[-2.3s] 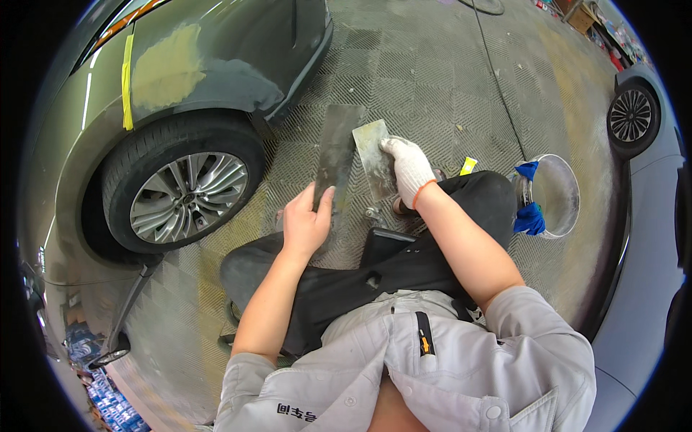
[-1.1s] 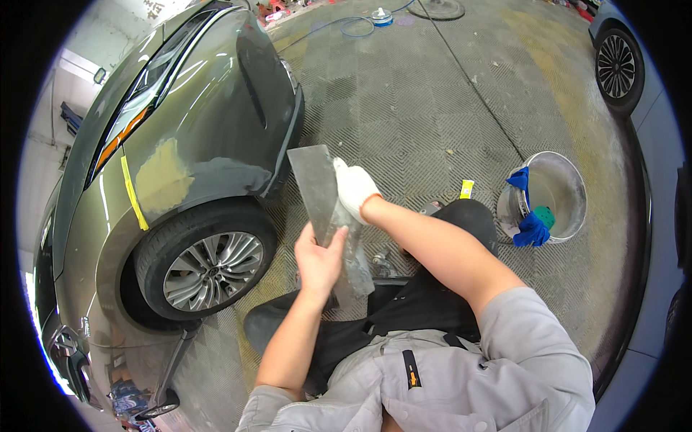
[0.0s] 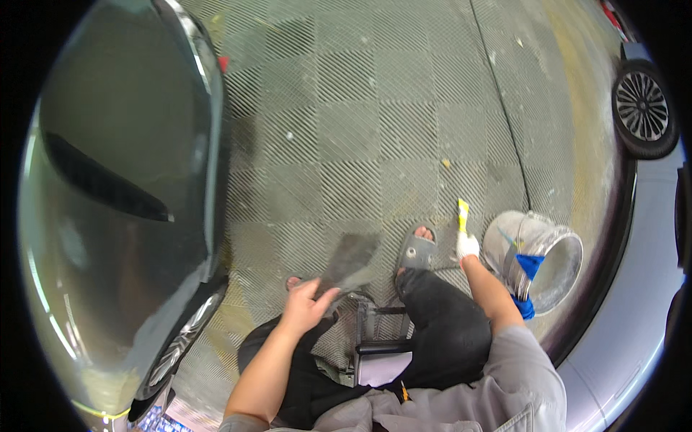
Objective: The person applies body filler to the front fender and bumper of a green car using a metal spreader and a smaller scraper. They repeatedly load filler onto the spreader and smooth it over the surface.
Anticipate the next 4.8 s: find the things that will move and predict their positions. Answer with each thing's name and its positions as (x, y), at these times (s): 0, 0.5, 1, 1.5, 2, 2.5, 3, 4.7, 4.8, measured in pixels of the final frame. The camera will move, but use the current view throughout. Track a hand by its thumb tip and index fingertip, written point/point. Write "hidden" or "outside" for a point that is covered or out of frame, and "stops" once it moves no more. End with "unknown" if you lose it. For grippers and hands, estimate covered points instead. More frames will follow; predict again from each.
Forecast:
large rectangular metal spreader: (346, 265) (502, 399) hidden outside (419, 4) (361, 81) (319, 67) (312, 113) (312, 111)
small metal scraper: hidden hidden hidden outside (474, 1) (401, 64) (359, 59) (271, 98) (270, 97)
yellow filler tube: (463, 216) (529, 314) hidden hidden outside (296, 75) (272, 63) (287, 50) (289, 52)
left hand: (336, 292)/(328, 285) (449, 378)/(456, 365) (518, 8)/outside outside (453, 22)/(435, 34) (392, 84)/(376, 85) (355, 85)/(334, 85) (292, 132)/(305, 121) (292, 129)/(305, 118)
right hand: (457, 230)/(460, 238) (537, 303)/(520, 286) outside outside (357, 22)/(358, 43) (337, 75)/(332, 73) (321, 84)/(307, 100) (295, 68)/(287, 68) (297, 69)/(289, 68)

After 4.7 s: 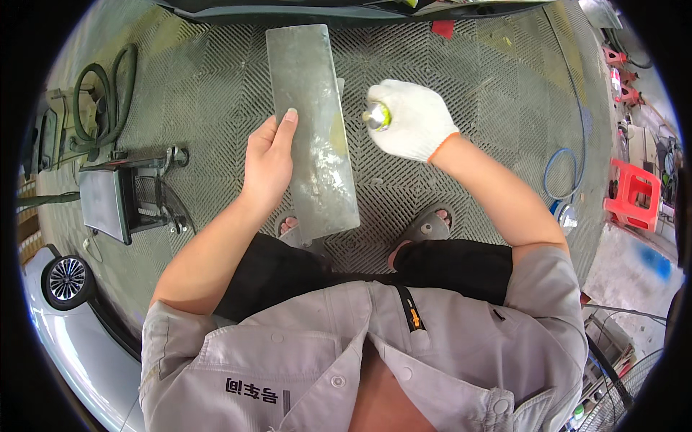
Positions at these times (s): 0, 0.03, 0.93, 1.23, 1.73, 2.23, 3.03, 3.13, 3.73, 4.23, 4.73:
large rectangular metal spreader: (313, 132) (314, 132) (330, 129) (329, 131) (329, 132) (329, 130) (330, 123) (330, 122) (325, 119) (326, 135) (300, 120)
small metal scraper: (339, 89) (340, 87) (352, 78) (352, 82) (353, 84) (349, 83) (353, 74) (354, 73) (352, 70) (355, 102) (321, 73)
yellow filler tube: (378, 116) (374, 117) (385, 114) (383, 115) (384, 116) (408, 110) (379, 111) (378, 112) (378, 122) (378, 110) (348, 127)
left hand: (291, 111)/(308, 123) (293, 112)/(310, 123) (313, 121)/(327, 128) (314, 123)/(327, 131) (316, 121)/(327, 131) (315, 121)/(326, 127) (310, 111)/(324, 113) (310, 111)/(324, 113) (308, 116)/(321, 115) (306, 129)/(323, 126) (279, 110)/(300, 108)
right hand: (375, 117)/(380, 108) (373, 118)/(378, 110) (378, 116)/(378, 106) (379, 117)/(378, 107) (381, 119)/(379, 110) (381, 117)/(382, 112) (373, 116)/(369, 104) (373, 116)/(369, 103) (383, 126)/(385, 119) (360, 116)/(347, 108) (342, 156)/(339, 126)

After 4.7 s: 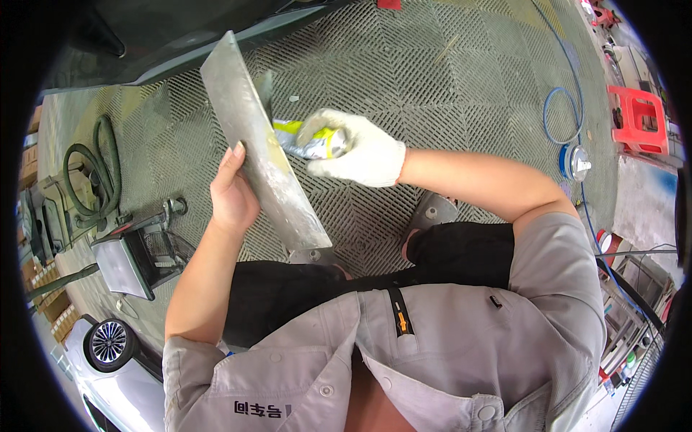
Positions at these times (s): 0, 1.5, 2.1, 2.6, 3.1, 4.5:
small metal scraper: (266, 95) (260, 94) (256, 92) (260, 95) hidden (251, 102)
yellow filler tube: (307, 139) (275, 143) (261, 146) (279, 135) hidden (296, 134)
small white tube cap: hidden (339, 136) (318, 138) (320, 136) hidden (316, 134)
right hand: (305, 172)/(295, 143) (342, 147)/(338, 130) (319, 149)/(317, 132) (325, 146)/(317, 132) (313, 145)/(323, 134) (325, 139)/(327, 128)

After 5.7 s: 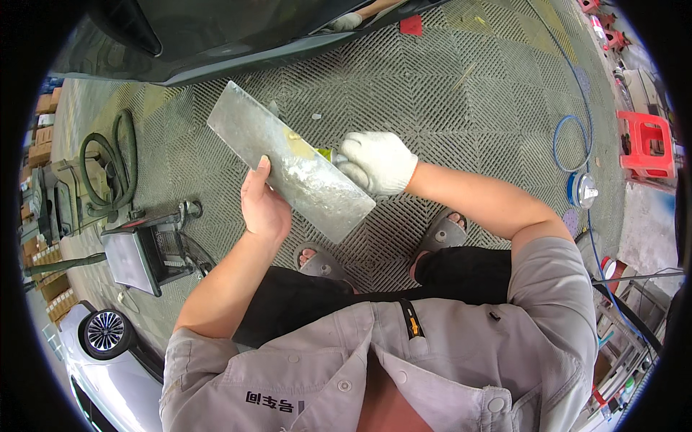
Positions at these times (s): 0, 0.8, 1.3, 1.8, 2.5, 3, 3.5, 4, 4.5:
large rectangular metal spreader: (290, 162) (297, 186) (293, 182) (331, 129) (230, 28) outside (108, 56) (105, 94) (102, 108)
small metal scraper: (272, 110) (295, 128) (307, 138) (385, 106) (477, 40) outside hidden hidden hidden
yellow filler tube: (327, 157) (408, 145) (583, 161) (586, 141) stops
left hand: (263, 159)/(273, 149) (276, 168)/(290, 162) (278, 166)/(289, 162) (311, 159)/(329, 136) (225, 91)/(236, 61) (142, 31)/(164, 4) (112, 102)/(114, 71) (116, 151)/(113, 115) (114, 163)/(112, 127)
right hand: (337, 165)/(344, 155) (400, 139)/(394, 151) (539, 144)/(528, 145) (400, 110)/(363, 98) (487, 46)/(445, 9) (351, 36)/outside unknown

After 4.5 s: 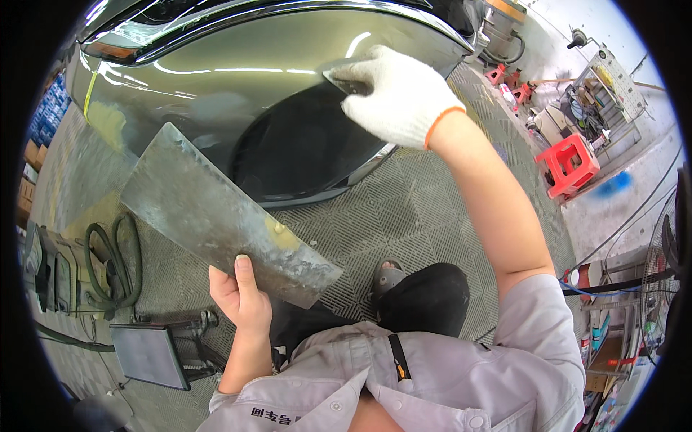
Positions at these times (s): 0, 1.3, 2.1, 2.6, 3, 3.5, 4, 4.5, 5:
large rectangular metal spreader: (225, 218) (218, 234) (226, 231) (230, 226) (229, 227) (225, 233) stops
small metal scraper: (346, 83) (364, 79) (355, 94) (364, 96) (352, 100) (342, 101) (340, 94) (338, 97) (334, 97)
left hand: (237, 259)/(233, 235) (229, 275)/(225, 251) (237, 271)/(233, 246) (241, 268)/(239, 245) (239, 271)/(239, 248) (237, 277)/(232, 252) (239, 276)/(235, 252) (242, 275)/(239, 253) (243, 275)/(240, 254)
right hand: (355, 96)/(342, 76) (368, 93)/(359, 70) (364, 108)/(355, 86) (375, 106)/(366, 86) (346, 133)/(347, 94) (339, 131)/(338, 94) (338, 126)/(336, 88) (334, 131)/(333, 92) (327, 131)/(330, 93)

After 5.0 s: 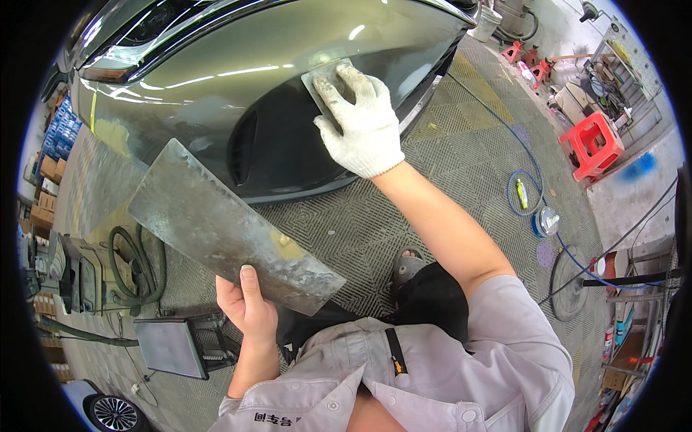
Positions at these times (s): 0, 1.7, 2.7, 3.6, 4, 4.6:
large rectangular metal spreader: (229, 230) (233, 226) (211, 181) (226, 196) (223, 204) (227, 205)
small metal scraper: (324, 86) (331, 83) (358, 107) (374, 73) (357, 74) (347, 95)
left hand: (244, 270)/(242, 249) (248, 265)/(246, 245) (214, 222)/(212, 191) (229, 237)/(227, 207) (223, 241)/(221, 211) (226, 242)/(224, 212)
right hand: (323, 122)/(319, 82) (336, 115)/(328, 76) (373, 142)/(354, 102) (372, 92)/(374, 64) (361, 95)/(361, 61) (354, 113)/(347, 82)

